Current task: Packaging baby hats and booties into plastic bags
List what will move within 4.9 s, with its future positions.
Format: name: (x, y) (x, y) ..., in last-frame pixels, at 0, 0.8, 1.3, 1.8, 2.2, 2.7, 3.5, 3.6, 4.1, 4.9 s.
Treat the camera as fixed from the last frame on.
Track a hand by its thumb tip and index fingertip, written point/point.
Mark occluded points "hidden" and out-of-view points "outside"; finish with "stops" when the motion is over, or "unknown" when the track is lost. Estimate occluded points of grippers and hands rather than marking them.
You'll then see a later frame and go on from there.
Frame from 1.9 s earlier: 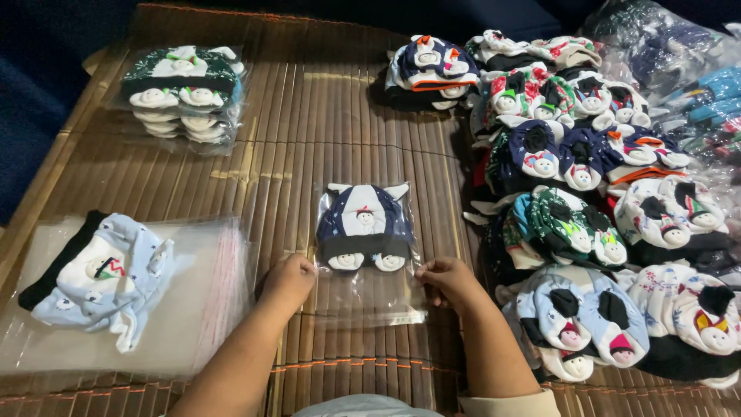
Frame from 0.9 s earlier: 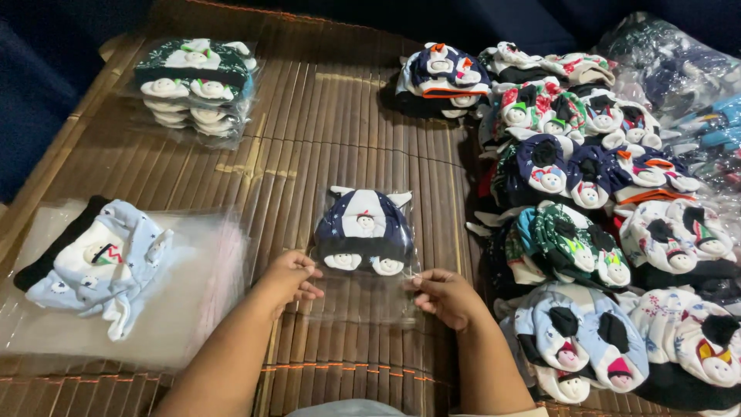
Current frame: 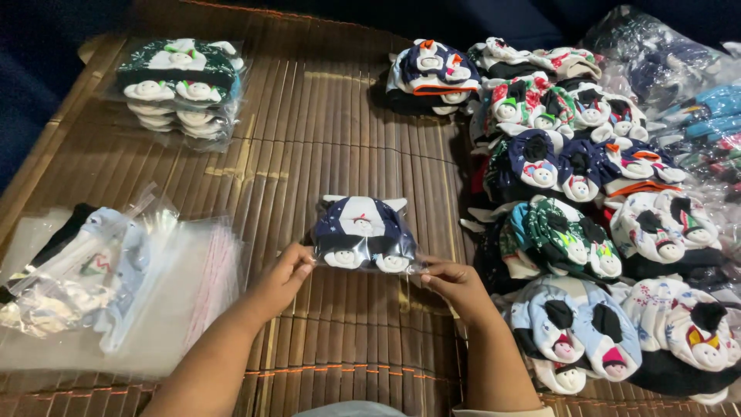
navy hat and booties set in clear bag: (364, 234) (362, 238) (368, 244) (369, 252) (369, 252) (369, 253) (373, 248) stops
left hand: (310, 267)/(310, 262) (311, 280)/(312, 273) (316, 275)/(311, 274) (313, 269)/(309, 275) (311, 265)/(303, 269) (317, 261)/(310, 265) (374, 233)/(373, 201) stops
right hand: (420, 280)/(421, 272) (416, 271)/(420, 274) (420, 286)/(424, 288) (420, 284)/(428, 287) (420, 282)/(427, 287) (419, 279)/(429, 282) (378, 241)/(384, 212) stops

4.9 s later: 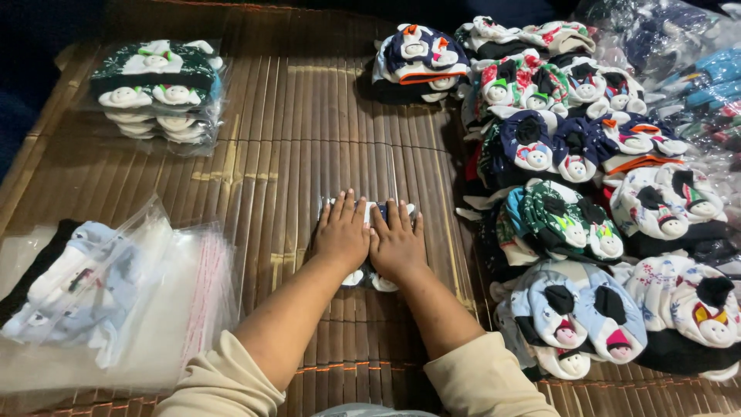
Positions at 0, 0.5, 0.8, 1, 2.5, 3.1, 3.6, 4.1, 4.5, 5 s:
navy hat and booties set in clear bag: (369, 243) (366, 245) (363, 247) (361, 247) (263, 201) (185, 188) (198, 169) stops
left hand: (367, 227)/(363, 199) (358, 217)/(345, 189) (324, 209)/(322, 185) (323, 203)/(329, 188) (227, 199)/(229, 186) (140, 196)/(113, 166) (109, 99)/(97, 122) (106, 84)/(54, 95) (108, 70)/(107, 76) (117, 66)/(107, 96)
right hand: (373, 233)/(375, 209) (373, 230)/(379, 206) (385, 223)/(386, 200) (370, 264)/(374, 217) (358, 306)/(358, 262) (355, 305)/(354, 266) (352, 304)/(354, 264) (343, 307)/(350, 263) stops

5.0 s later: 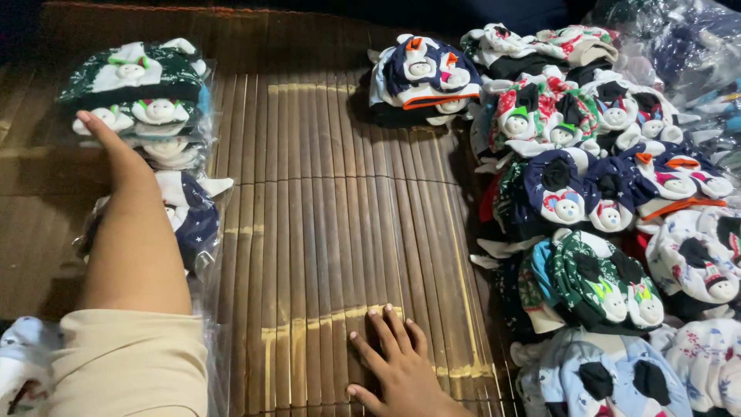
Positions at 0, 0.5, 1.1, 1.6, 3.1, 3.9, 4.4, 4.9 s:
light blue baby hat with white ears: (604, 353) (604, 353) (604, 353) (604, 353) (604, 353) (617, 353) (676, 371) (448, 293)
light blue baby bootie: (593, 389) (593, 389) (593, 389) (593, 389) (599, 377) (612, 382) outside (426, 327)
light blue baby bootie: (654, 390) (654, 390) (654, 390) (654, 390) (637, 364) (629, 361) (699, 393) (465, 331)
left hand: (79, 115)/(71, 142) (227, 198)/(173, 173) (286, 314)/(257, 278) (283, 320)/(250, 285) (562, 370)/(532, 349) (590, 372)/(561, 337) (616, 404)/(606, 354) (394, 312)/(397, 286)
right hand: (348, 387)/(353, 333) (351, 381)/(359, 329) (355, 377)/(360, 327) (354, 379)/(358, 328) (641, 365)/(666, 344) (622, 362)/(648, 357) (692, 394)/(733, 395) (463, 319)/(487, 304)

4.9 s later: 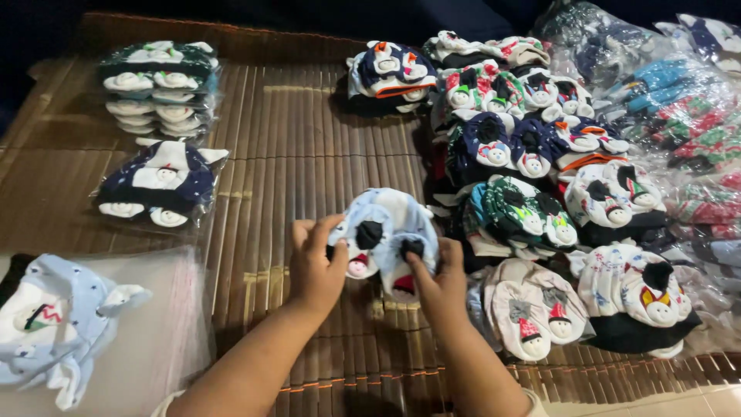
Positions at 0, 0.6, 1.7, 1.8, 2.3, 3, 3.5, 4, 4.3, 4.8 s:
light blue baby hat with white ears: (389, 226) (327, 234) (327, 244) (327, 244) (327, 244) (336, 249) (336, 245) (336, 245) (336, 245) (341, 235)
light blue baby bootie: (362, 243) (298, 243) (248, 217) (247, 225) stops
light blue baby bootie: (408, 264) (344, 252) (404, 230) (400, 232) (402, 233) (402, 233) (403, 237) (418, 227) (409, 236) (328, 271)
left hand: (343, 246)/(343, 219) (324, 269)/(313, 230) (261, 236)/(258, 208) (265, 245)/(267, 219) (284, 269)/(298, 233) (306, 282)/(320, 257) (306, 278)/(324, 254) (325, 266)/(336, 237) (322, 264)/(330, 246) (320, 255)/(323, 237)
right hand: (407, 255)/(430, 243) (340, 266)/(344, 231) (398, 251)/(414, 211) (390, 258)/(399, 221) (374, 279)/(365, 238) (360, 284)/(358, 256) (394, 268)/(397, 236) (425, 241)/(426, 229) (435, 238)/(424, 236) (331, 303)/(323, 280)

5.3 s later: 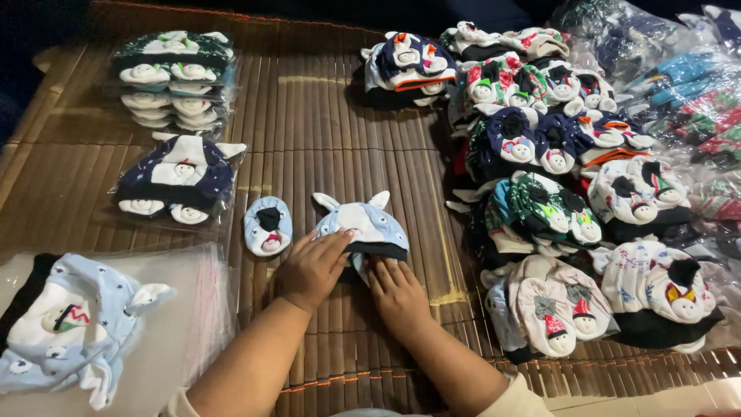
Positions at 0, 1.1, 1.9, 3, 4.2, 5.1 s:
light blue baby hat with white ears: (362, 231) (366, 238) (358, 254) (358, 231) stops
light blue baby bootie: (267, 226) (264, 227) (353, 219) (340, 262) (336, 268) (336, 280)
left hand: (349, 251)/(353, 232) (368, 269)/(376, 244) (354, 278)/(351, 256) (333, 243)/(329, 238) (326, 255)/(326, 249) (326, 262)/(323, 246)
right hand: (372, 283)/(367, 266) (275, 270)/(264, 234) (379, 223)/(370, 212) (335, 283)/(326, 264) (342, 278)/(344, 260) (389, 262)/(385, 251)

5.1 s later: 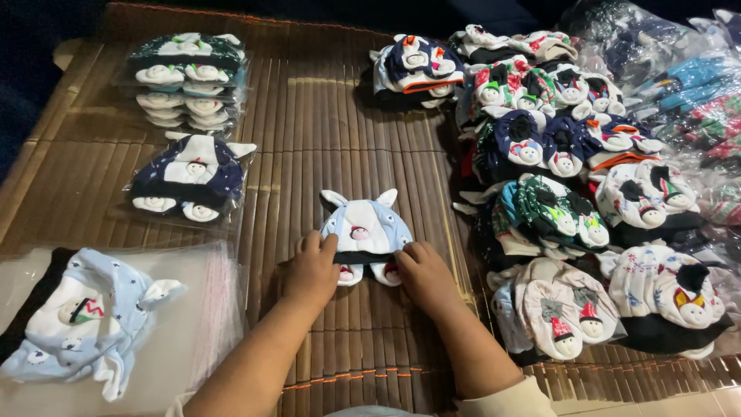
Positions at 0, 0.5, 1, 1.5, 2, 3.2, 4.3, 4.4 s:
empty clear plastic bag: hidden hidden hidden hidden hidden (194, 318) (331, 291) (335, 290)
left hand: (333, 263)/(331, 247) (338, 274)/(337, 255) (358, 247)/(347, 214) (341, 271)/(333, 229) (152, 326)/(98, 277) (209, 305)/(174, 282) (321, 289)/(299, 254) (327, 288)/(306, 251)
right hand: (397, 264)/(393, 253) (404, 265)/(404, 258) (366, 245)/(367, 218) (389, 244)/(396, 222) (344, 262)/(344, 239) (260, 275)/(244, 279) (389, 258)/(408, 254) (395, 258)/(412, 250)

